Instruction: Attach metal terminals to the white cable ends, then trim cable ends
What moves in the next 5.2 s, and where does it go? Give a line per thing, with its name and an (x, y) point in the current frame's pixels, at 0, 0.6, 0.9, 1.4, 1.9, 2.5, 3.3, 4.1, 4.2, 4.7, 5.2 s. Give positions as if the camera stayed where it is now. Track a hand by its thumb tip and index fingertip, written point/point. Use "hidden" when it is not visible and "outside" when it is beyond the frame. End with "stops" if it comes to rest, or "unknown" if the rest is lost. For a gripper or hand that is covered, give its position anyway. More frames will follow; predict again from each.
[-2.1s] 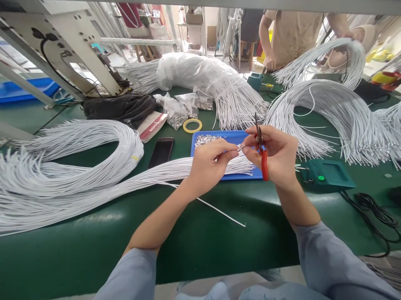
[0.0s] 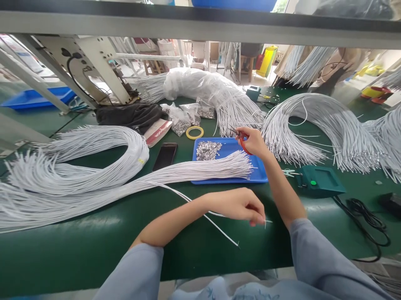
red-handled scissors: (242, 139) (250, 135) (249, 134) (267, 127) (259, 148) (253, 150) (248, 152) (240, 155) (240, 155) (241, 155) (260, 148)
white cable: (216, 214) (221, 206) stops
white cable: hidden hidden hidden (224, 174) (221, 158) (221, 156) (214, 154) (213, 157) (213, 157) (211, 155) (220, 158)
left hand: (262, 222)/(260, 230) (220, 170)/(222, 172) (219, 168)/(221, 171) (248, 170)/(240, 181) (242, 155)/(240, 161) (240, 153)/(234, 155) (231, 147)/(229, 150) (229, 149)/(233, 151) (229, 150)/(232, 151) (223, 145)/(227, 148) (238, 155)/(235, 158)
right hand: (237, 140)/(232, 133) (247, 133)/(244, 125) (244, 132)/(242, 125) (252, 122)/(257, 117) (238, 150)/(245, 137) (235, 150)/(240, 142) (232, 151)/(233, 135) (233, 154)/(226, 144) (233, 155)/(226, 144) (236, 153)/(230, 145) (236, 151)/(240, 138)

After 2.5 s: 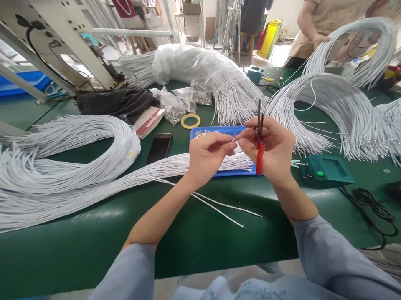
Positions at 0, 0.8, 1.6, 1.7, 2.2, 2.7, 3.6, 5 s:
red-handled scissors: (259, 140) (253, 142) (242, 146) (242, 146) (243, 145) (268, 138) (265, 139) (260, 139)
white cable: (219, 148) (211, 146) (210, 149) (210, 150) (208, 147) (217, 151) stops
left hand: (243, 144)/(235, 146) (232, 137)/(229, 141) (230, 139)/(234, 142) (229, 141)/(233, 142) (222, 134)/(226, 138) (240, 147)/(237, 150) (236, 145)/(234, 150) (237, 143)/(235, 149)
right hand: (237, 140)/(243, 130) (233, 141)/(233, 122) (233, 146)/(225, 133) (233, 146)/(225, 134) (237, 144)/(230, 134) (238, 142)/(243, 124) (237, 144)/(243, 128) (235, 140)/(246, 125)

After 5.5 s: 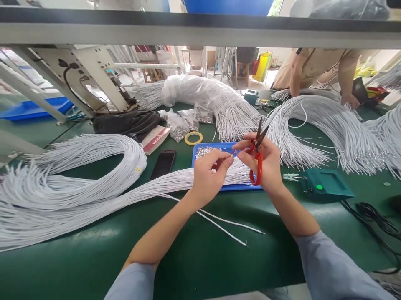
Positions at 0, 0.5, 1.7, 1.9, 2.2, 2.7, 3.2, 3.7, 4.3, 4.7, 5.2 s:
red-handled scissors: (258, 152) (256, 146) (258, 131) (260, 132) (262, 132) (262, 131) (257, 150) (261, 149) (254, 152) (254, 153) (254, 149)
white cable: (218, 165) (217, 164) (226, 206) stops
white cable: hidden hidden hidden hidden (219, 172) (225, 186) (217, 164) (219, 163) (221, 164) (221, 164) (216, 163)
left hand: (232, 157)/(233, 162) (232, 158)/(232, 163) (224, 176)/(224, 180) (226, 176)/(224, 177) (227, 168)/(225, 172) (253, 182)/(248, 193) (239, 156)/(234, 161) (237, 155)/(234, 159) (237, 156)/(235, 164) (239, 157)/(236, 165) (233, 155)/(233, 155)
right hand: (234, 155)/(242, 140) (237, 147)/(243, 134) (245, 128)/(250, 124) (245, 126)/(251, 124) (247, 124)/(252, 123) (246, 127)/(251, 124) (233, 155)/(239, 141) (240, 147)/(244, 139) (232, 155)/(237, 143) (231, 155)/(236, 142) (235, 149)/(236, 135)

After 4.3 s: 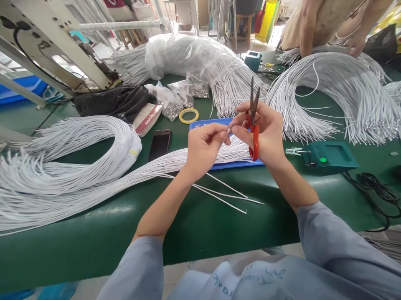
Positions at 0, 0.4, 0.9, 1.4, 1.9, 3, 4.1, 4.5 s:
red-handled scissors: (254, 123) (254, 125) (254, 120) (236, 137) (236, 137) (257, 131) (253, 131) (254, 128)
white cable: (216, 140) (215, 140) (210, 140) (203, 138) (205, 140) (215, 145) stops
left hand: (233, 130)/(232, 139) (236, 131)/(232, 141) (229, 129)/(229, 129) (216, 125)/(222, 127) (216, 129)/(227, 135) (238, 137)/(234, 144) (234, 134)/(229, 139) (225, 135)/(230, 143)
right hand: (228, 128)/(233, 114) (226, 129)/(232, 113) (230, 122)/(233, 105) (225, 138)/(219, 123) (227, 138)/(217, 124) (228, 137)/(231, 118) (231, 131)/(233, 115) (230, 132)/(231, 114)

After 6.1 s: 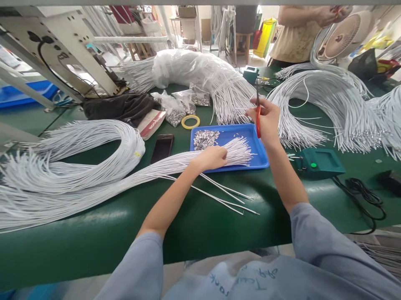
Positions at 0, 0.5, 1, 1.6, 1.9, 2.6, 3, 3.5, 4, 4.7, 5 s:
red-handled scissors: (258, 111) (287, 119) (266, 141) (256, 148) (260, 140) (260, 141) (260, 139) (260, 139) (244, 148) stops
white cable: (216, 158) (222, 151) (222, 151) (223, 148) (220, 146) (224, 151) (226, 151) (225, 152) (216, 147) stops
left hand: (222, 159)/(223, 161) (239, 152)/(239, 155) (244, 147)/(238, 152) (239, 144)/(238, 147) (238, 141)/(235, 146) (242, 145)/(239, 151) (245, 147)/(241, 149) (247, 146)/(240, 153) (237, 141)/(237, 145) (238, 143)/(237, 147) (238, 145)/(237, 148)
right hand: (244, 108)/(247, 103) (265, 111)/(270, 105) (242, 143)/(245, 129) (239, 144)/(243, 133) (239, 139)/(244, 127) (238, 143)/(243, 130) (241, 141)/(243, 128) (239, 140)/(241, 127) (235, 151)/(230, 137) (231, 154)/(227, 138) (233, 155)/(228, 140)

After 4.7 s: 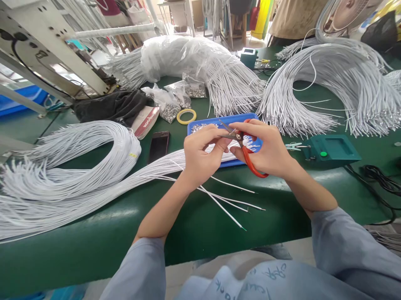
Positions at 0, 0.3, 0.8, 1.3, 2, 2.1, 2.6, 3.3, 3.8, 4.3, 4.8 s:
red-handled scissors: (244, 144) (245, 145) (260, 134) (263, 134) (255, 144) (258, 141) (261, 130) (253, 115) (259, 116) (268, 104) (274, 104)
white cable: (212, 146) (213, 145) (200, 142) (220, 148) (219, 149) (218, 149) (220, 146) (224, 165) (226, 185) stops
left hand: (235, 137)/(235, 141) (235, 139)/(235, 142) (217, 125)/(218, 128) (240, 140)/(238, 143) (241, 138)/(233, 145) (241, 137)/(234, 143) (239, 136)/(237, 143) (250, 162)/(247, 166) (249, 183)/(245, 186) (221, 157)/(221, 161) (239, 152)/(233, 162)
right hand: (228, 150)/(223, 132) (231, 150)/(224, 134) (238, 131)/(237, 119) (235, 139)/(240, 123) (239, 142)/(242, 136) (240, 139)/(243, 132) (234, 134)/(243, 122) (244, 120)/(243, 109) (255, 112)/(254, 104) (255, 103)/(259, 95) (252, 102)/(260, 95)

